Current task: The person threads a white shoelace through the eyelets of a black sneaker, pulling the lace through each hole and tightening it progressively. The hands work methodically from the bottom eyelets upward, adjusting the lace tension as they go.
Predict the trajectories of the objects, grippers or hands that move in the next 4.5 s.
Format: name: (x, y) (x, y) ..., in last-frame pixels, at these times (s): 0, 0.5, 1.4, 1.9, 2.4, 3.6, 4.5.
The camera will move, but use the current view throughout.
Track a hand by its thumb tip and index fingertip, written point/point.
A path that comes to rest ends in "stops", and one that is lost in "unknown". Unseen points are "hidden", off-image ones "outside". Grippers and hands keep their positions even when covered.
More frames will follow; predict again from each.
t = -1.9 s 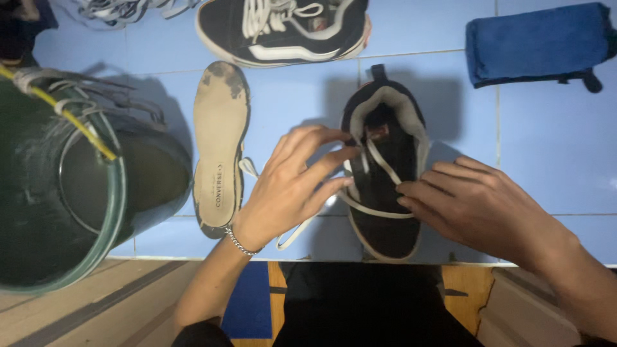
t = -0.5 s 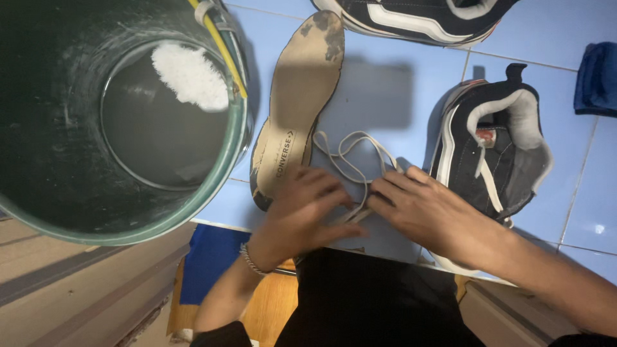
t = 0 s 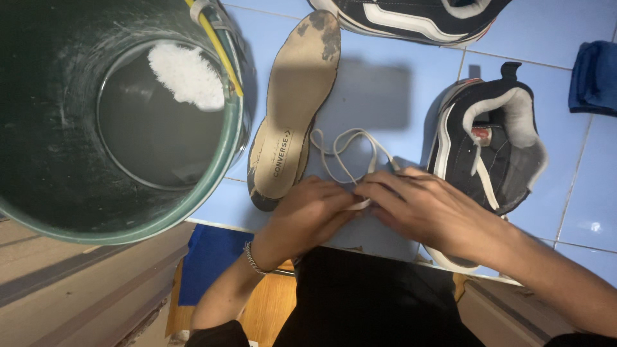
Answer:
white shoelace: (357, 181) (360, 188) (402, 190) (424, 203) (425, 215) (367, 210) (398, 193)
left hand: (361, 212)/(365, 203) (330, 181)/(338, 173) (316, 215)/(352, 185) (363, 251)/(380, 197) (424, 254)/(424, 211) (388, 222)/(396, 221) (312, 171)/(331, 176)
right hand: (375, 206)/(361, 196) (400, 213)/(374, 192) (482, 181)/(498, 161) (534, 163)/(533, 161) (457, 182)/(451, 181) (380, 173)/(386, 165) (570, 147)/(550, 152)

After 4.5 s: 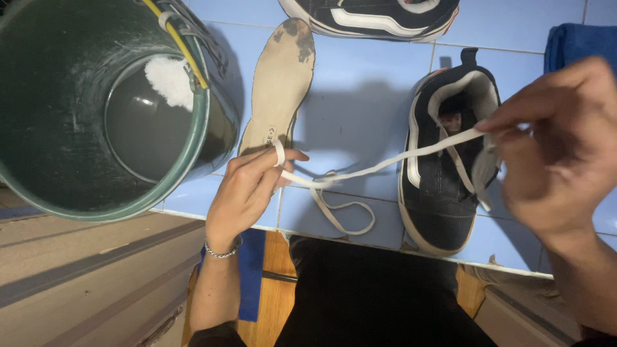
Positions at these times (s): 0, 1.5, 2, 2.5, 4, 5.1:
white shoelace: (359, 173) (333, 180) (368, 133) (356, 204) (393, 163) (434, 196)
left hand: (283, 159)/(304, 164) (301, 172)/(324, 177) (262, 146)/(287, 144) (269, 103)/(294, 90) (377, 162)/(381, 155) (404, 202)/(396, 206)
right hand: (506, 118)/(489, 124) (354, 161)/(355, 153) (477, 103)/(502, 109) (364, 254)/(367, 245) (445, 185)/(424, 175) (490, 193)/(471, 170)

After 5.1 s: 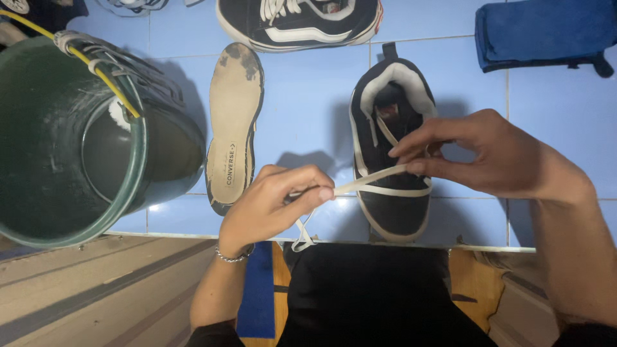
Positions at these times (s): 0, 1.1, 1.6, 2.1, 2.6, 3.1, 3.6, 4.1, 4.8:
white shoelace: (362, 183) (360, 139) (341, 155) (335, 150) (336, 146) (321, 140) (330, 153) (330, 164) (345, 161)
left hand: (331, 192)/(332, 198) (301, 161)/(297, 175) (305, 151)/(305, 164) (319, 156)/(317, 173) (318, 176)/(314, 185) (308, 168)/(307, 173) (287, 175)/(281, 182) (315, 193)/(308, 154) (318, 168)/(315, 174)
right hand: (414, 173)/(394, 154) (579, 54)/(584, 80) (375, 137)/(380, 105) (351, 138)/(345, 141) (400, 74)/(401, 92) (389, 84)/(398, 119) (375, 137)/(388, 146) (354, 139)/(361, 161) (388, 158)/(384, 165)

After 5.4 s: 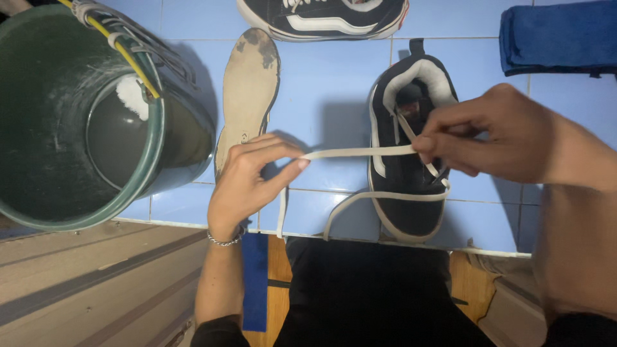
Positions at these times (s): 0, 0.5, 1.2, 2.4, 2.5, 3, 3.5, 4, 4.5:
white shoelace: (359, 152) (366, 199) (371, 168) (388, 183) (386, 194) (385, 196) (383, 200) (385, 199) (390, 199)
left hand: (307, 161)/(306, 162) (383, 172)/(374, 179) (310, 174)/(316, 184) (393, 188)/(390, 174) (392, 185)/(387, 179) (384, 193)/(382, 179) (390, 184)/(385, 178) (381, 186)/(378, 191) (382, 188)/(372, 196)
right hand: (421, 149)/(428, 169) (390, 169)/(399, 188) (447, 170)/(433, 174) (404, 180)/(392, 181) (403, 179)/(389, 178) (406, 178)/(389, 179) (400, 180)/(391, 175) (412, 167)/(410, 164) (408, 174)/(408, 174)

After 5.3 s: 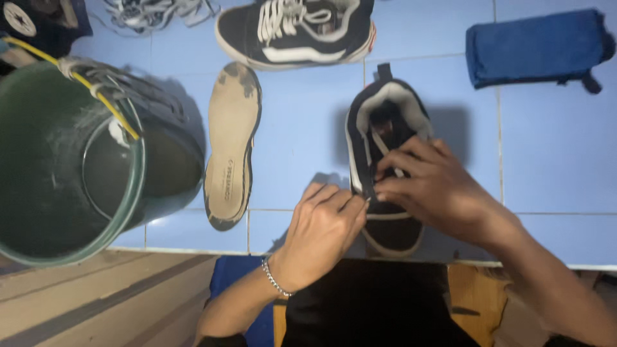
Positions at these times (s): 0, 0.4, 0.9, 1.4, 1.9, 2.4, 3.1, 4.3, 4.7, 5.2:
white shoelace: (374, 216) (377, 218) (375, 217) (358, 218) (357, 220) (358, 219) (356, 216) (364, 218) stops
left hand: (363, 205)/(352, 215) (364, 205)/(356, 224) (368, 200)/(352, 217) (349, 165)/(378, 149) (360, 162)/(371, 167) (358, 160)/(366, 168) (348, 175)/(356, 164) (352, 175)/(352, 170) stops
right hand: (386, 197)/(382, 192) (383, 197)/(384, 193) (382, 194)/(387, 200) (382, 192)/(384, 197) (384, 188)/(379, 189) (388, 179)/(381, 183) (378, 190)/(386, 196) (404, 175)/(386, 180) (409, 171)/(383, 173) (403, 163)/(389, 168)

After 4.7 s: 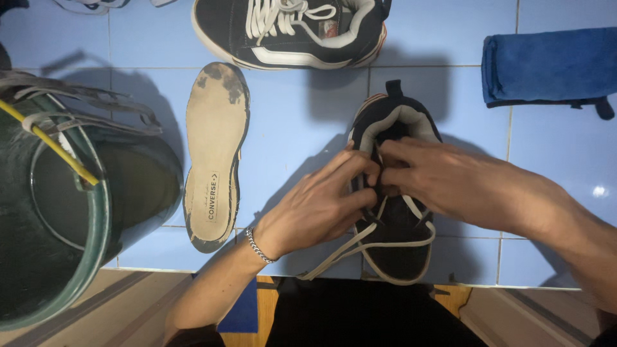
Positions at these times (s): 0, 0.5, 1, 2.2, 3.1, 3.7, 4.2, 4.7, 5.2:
white shoelace: (365, 244) (365, 242) (366, 241) (372, 247) (371, 244) (371, 246) (391, 258) stops
partly laced black sneaker: (395, 187) (395, 186) (396, 185) (399, 191) (399, 188) (400, 190) (404, 195) (408, 205) (400, 189)
left hand: (357, 201)/(361, 202) (357, 200)/(361, 202) (359, 200)/(362, 202) (365, 200)/(372, 200) (366, 196)/(372, 202) (361, 195)/(371, 203) (365, 204)/(391, 194) (423, 146)/(448, 79) (361, 131)/(374, 113)
right hand: (417, 197)/(389, 197) (411, 187)/(394, 191) (416, 170)/(397, 168) (395, 210)/(390, 207) (403, 196)/(393, 193) (407, 168)/(403, 170) (429, 176)/(448, 139) (364, 281)/(450, 227) (408, 255)/(470, 208)

